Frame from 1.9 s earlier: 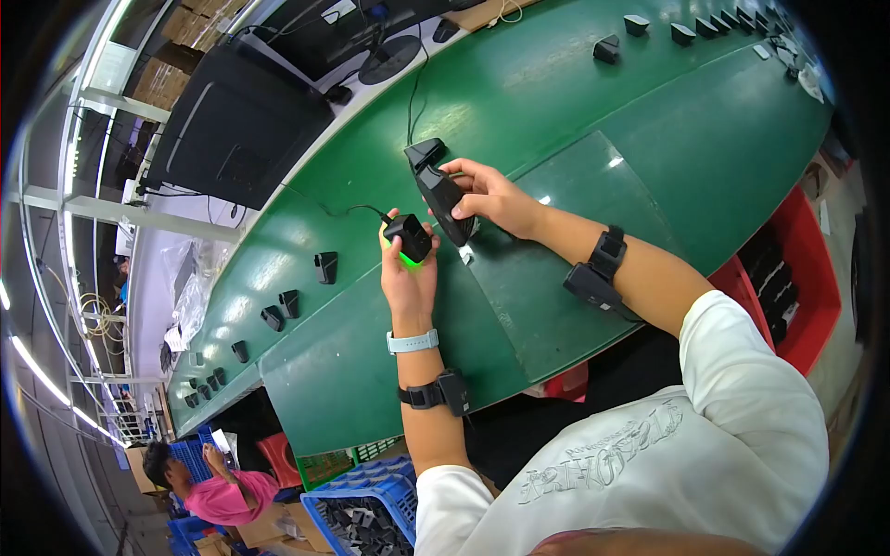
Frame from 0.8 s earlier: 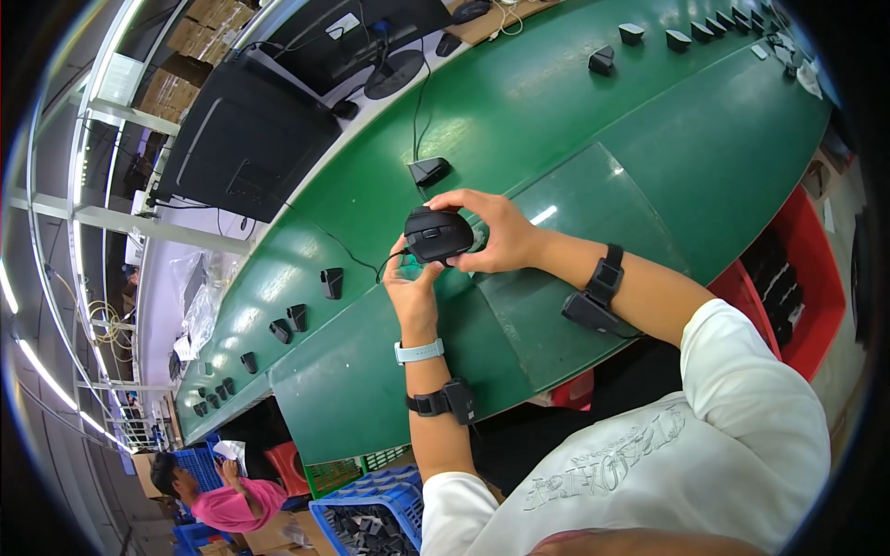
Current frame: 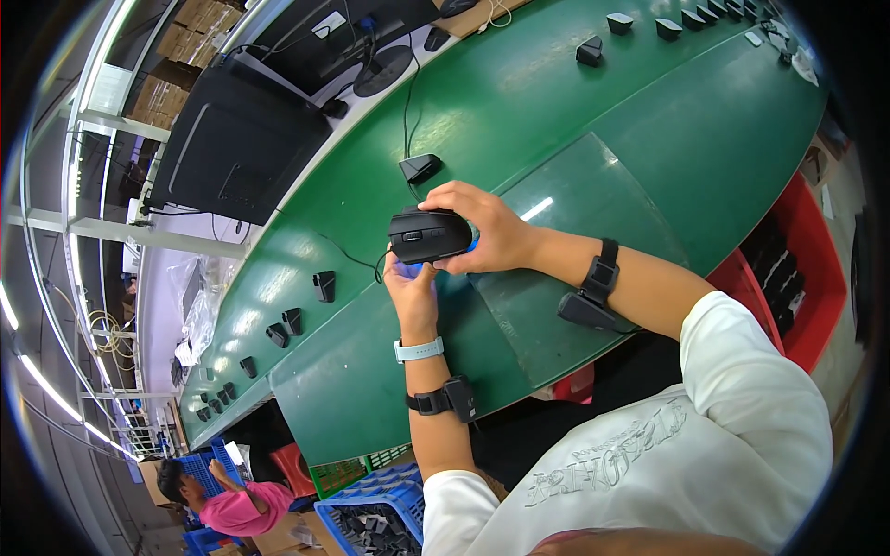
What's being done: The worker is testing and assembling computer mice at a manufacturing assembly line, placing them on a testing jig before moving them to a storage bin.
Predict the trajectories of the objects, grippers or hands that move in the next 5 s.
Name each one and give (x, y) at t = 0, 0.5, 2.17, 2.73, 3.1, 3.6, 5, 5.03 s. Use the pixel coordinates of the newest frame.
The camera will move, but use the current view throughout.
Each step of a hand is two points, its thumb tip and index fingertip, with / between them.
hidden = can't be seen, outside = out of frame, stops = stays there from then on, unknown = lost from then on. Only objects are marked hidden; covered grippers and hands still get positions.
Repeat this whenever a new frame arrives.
black computer mouse: (430, 235) (440, 194) (451, 207) (447, 208) (443, 214) (467, 202) (450, 202) (450, 202)
black mouse charging dock: (419, 264) (419, 246) (510, 295) (514, 295) (514, 300) (511, 305) (365, 279) (373, 279)
thin black USB cable: (364, 264) (358, 245) (466, 231) (467, 231) (470, 241) (455, 248) (366, 213) (366, 213)
left hand: (437, 255)/(412, 234) (400, 246)/(401, 223) (526, 278)/(526, 277) (528, 279)/(526, 276) (533, 291)/(530, 283) (536, 295)/(534, 287) (393, 269)/(368, 253) (399, 270)/(376, 252)
right hand: (445, 264)/(424, 207) (442, 224)/(439, 175) (442, 231)/(437, 190) (445, 233)/(435, 196) (446, 242)/(430, 210) (448, 246)/(429, 220) (445, 232)/(433, 196) (443, 238)/(429, 206)

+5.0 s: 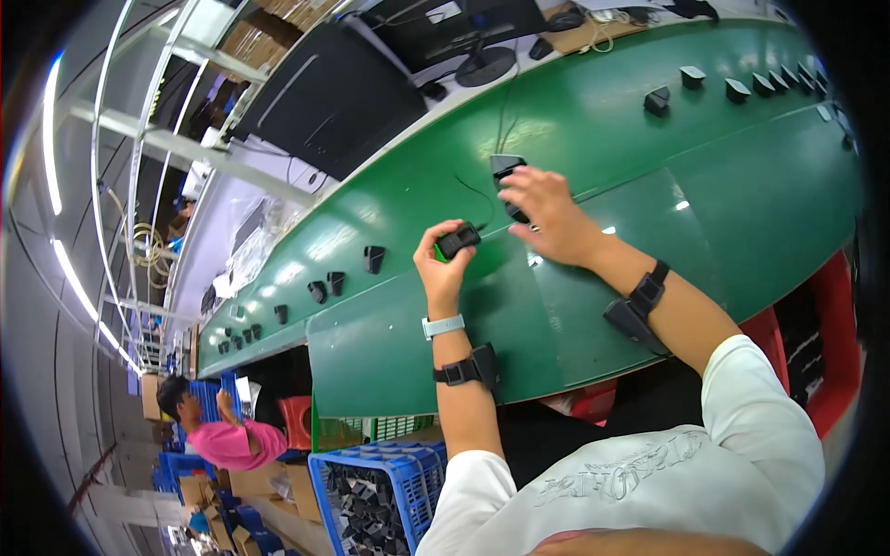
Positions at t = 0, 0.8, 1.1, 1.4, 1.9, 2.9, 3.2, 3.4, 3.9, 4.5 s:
black computer mouse: (520, 210) (520, 210) (520, 210) (520, 210) (520, 210) (524, 200) (522, 197) (528, 167) (508, 193) (496, 210)
black mouse charging dock: (456, 240) (415, 239) stops
black mouse charging dock: (506, 167) (506, 167) (506, 167) (505, 167) (477, 226) (469, 231) (462, 229) (472, 221) (492, 213) (487, 230)
thin black USB cable: (469, 185) (488, 215) (495, 202) (466, 178) (502, 209) (475, 204) (470, 176) (465, 174) (450, 187) (449, 194)
left hand: (469, 248)/(452, 226) (422, 236)/(406, 233) (415, 209)/(390, 208) (499, 176)/(498, 152) (464, 236)/(457, 206) (451, 227)/(468, 216) (440, 225)/(458, 210) (455, 220)/(458, 208) (499, 228)/(467, 205) (499, 235)/(486, 209)
right hand: (518, 227)/(513, 195) (501, 251)/(513, 240) (499, 249)/(515, 243) (509, 214)/(516, 218) (510, 218)/(516, 220) (530, 204)/(527, 176) (532, 207)/(533, 173) (535, 181)/(542, 156) (518, 200)/(508, 180) (509, 239)/(505, 184)

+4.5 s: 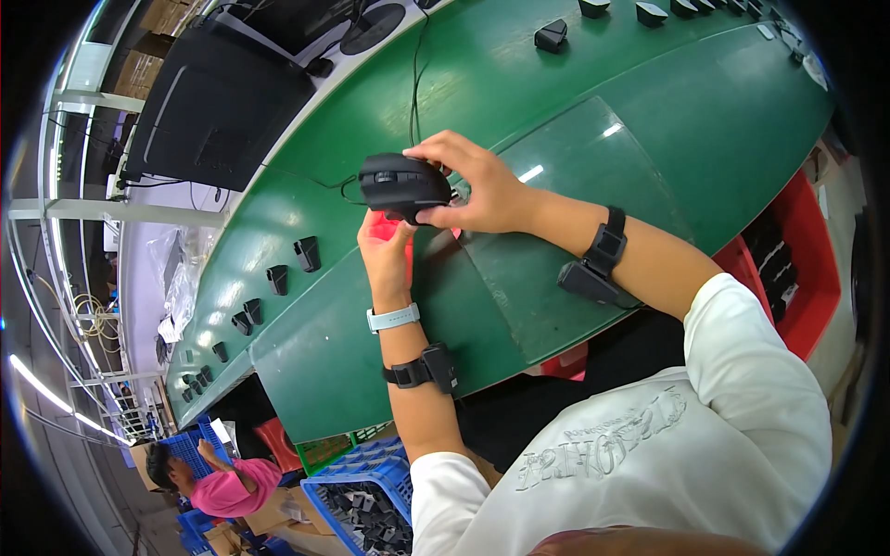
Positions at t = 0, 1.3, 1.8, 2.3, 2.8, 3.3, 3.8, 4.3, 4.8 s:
black computer mouse: (405, 185) (411, 252) stops
black mouse charging dock: (398, 213) (394, 204) (409, 210) (413, 210) (518, 252) (502, 250) (519, 253) (512, 258) (401, 239)
thin black USB cable: (341, 185) (372, 153) (375, 152) (380, 158) (438, 148) (432, 186) (460, 173) (455, 194) (387, 167)
left hand: (415, 213)/(395, 187) (375, 202)/(379, 196) (419, 206)/(403, 197) (431, 203)/(405, 181) (550, 261)/(554, 219) (519, 268)/(527, 227) (533, 277)/(546, 233) (537, 280)/(546, 235) (445, 231)/(411, 204)
right hand: (425, 218)/(408, 154) (427, 218)/(410, 187) (429, 192)/(423, 183) (427, 195)/(423, 183) (472, 112)/(467, 108) (420, 180)/(428, 173) (436, 187)/(440, 176) (439, 201)/(435, 185) (470, 146)/(446, 117)

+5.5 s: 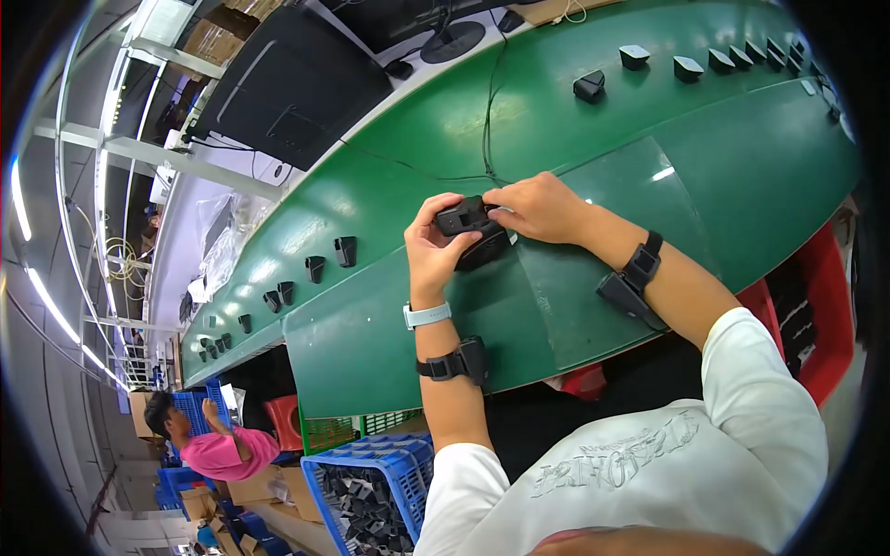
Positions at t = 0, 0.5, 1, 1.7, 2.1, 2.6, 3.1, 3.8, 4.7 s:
black computer mouse: (481, 246) (481, 246) (481, 246) (481, 246) (481, 246) (481, 246) (481, 246) (464, 253) (456, 195)
black mouse charging dock: (462, 217) (389, 223) (389, 234) stops
black mouse charging dock: (588, 86) (588, 86) (588, 86) (543, 102) (453, 218) (435, 221) (439, 220) (400, 221) (441, 218)
thin black USB cable: (445, 178) (448, 178) (473, 201) (502, 128) (397, 200) (448, 202) (445, 182) (398, 158) (392, 183)
left hand: (479, 233)/(459, 201) (400, 222)/(375, 208) (399, 227)/(378, 232) (414, 211)/(404, 206) (444, 217)/(436, 188) (442, 243)/(415, 211) (450, 238)/(432, 205) (401, 221)/(395, 200) (459, 227)/(433, 193)
right hand: (494, 218)/(491, 205) (493, 204)/(495, 192) (488, 210)/(496, 203) (539, 115)/(552, 91) (455, 237)/(459, 204) (464, 213)/(480, 222) (465, 218)/(474, 220) (483, 262)/(448, 228) (466, 225)/(458, 166)

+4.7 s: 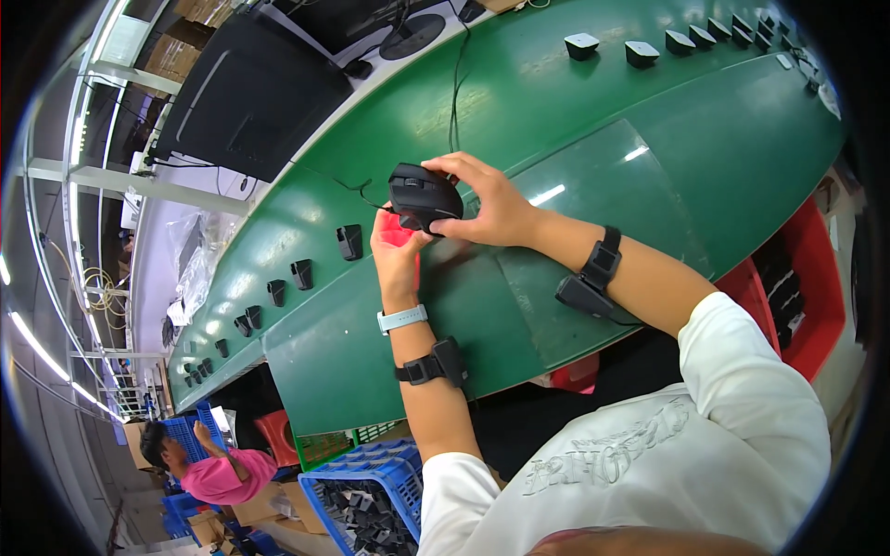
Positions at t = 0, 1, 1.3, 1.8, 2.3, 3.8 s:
black computer mouse: (426, 196) (426, 205) (432, 240) (452, 259) stops
black mouse charging dock: (412, 222) (412, 233) (376, 217) (411, 226) (519, 259) (534, 260)
thin black USB cable: (359, 188) (363, 190) (356, 162) (390, 176) (481, 162) (480, 159)
left hand: (432, 228)/(403, 194) (424, 230)/(406, 197) (347, 222)/(369, 199) (394, 214)/(407, 200) (504, 229)/(531, 237) (534, 238)/(542, 249)
right hand: (439, 226)/(426, 165) (433, 245)/(424, 177) (448, 253)/(421, 209) (432, 220)/(423, 192) (450, 172)/(456, 156) (463, 208)/(463, 188)

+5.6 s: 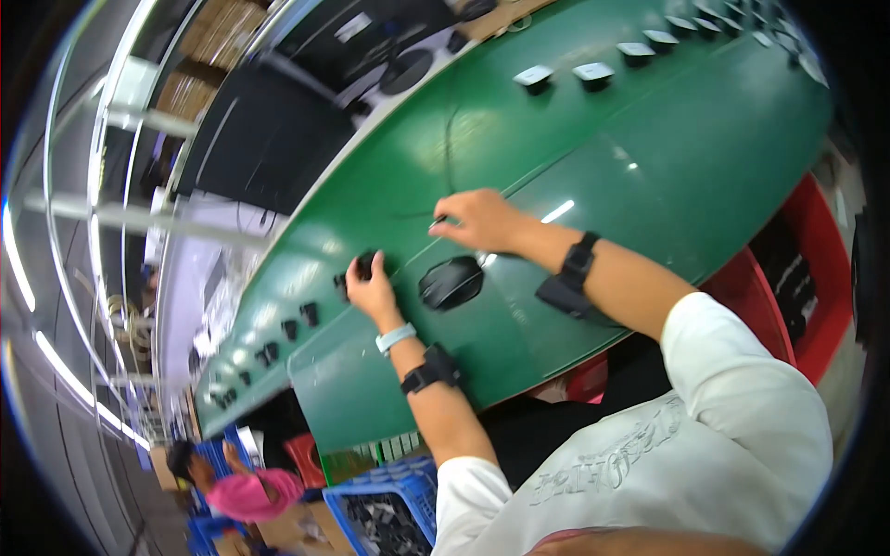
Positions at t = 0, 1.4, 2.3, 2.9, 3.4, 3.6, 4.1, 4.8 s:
black computer mouse: (451, 282) (451, 282) (451, 282) (439, 284) (427, 215) (430, 214) (428, 215) (422, 224)
black mouse charging dock: (533, 78) (414, 233) (421, 239) (364, 251) (411, 240) (407, 241) (416, 240) (412, 246)
thin black USB cable: (410, 217) (418, 205) (412, 205) (344, 199) (365, 221) (369, 219) (369, 219) (372, 227)
left hand: (377, 252)/(357, 257) (426, 256)/(401, 229) (439, 252)/(419, 216) (371, 251)/(372, 236) (419, 247)/(400, 229) (408, 245)/(405, 226) (430, 247)/(410, 228) (441, 249)/(423, 219)
right hand: (438, 232)/(444, 218) (436, 223)/(444, 229) (444, 225)/(451, 224) (463, 294)/(426, 266) (440, 230)/(430, 188) (442, 222)/(433, 184) (442, 227)/(434, 189) (441, 244)/(434, 192)

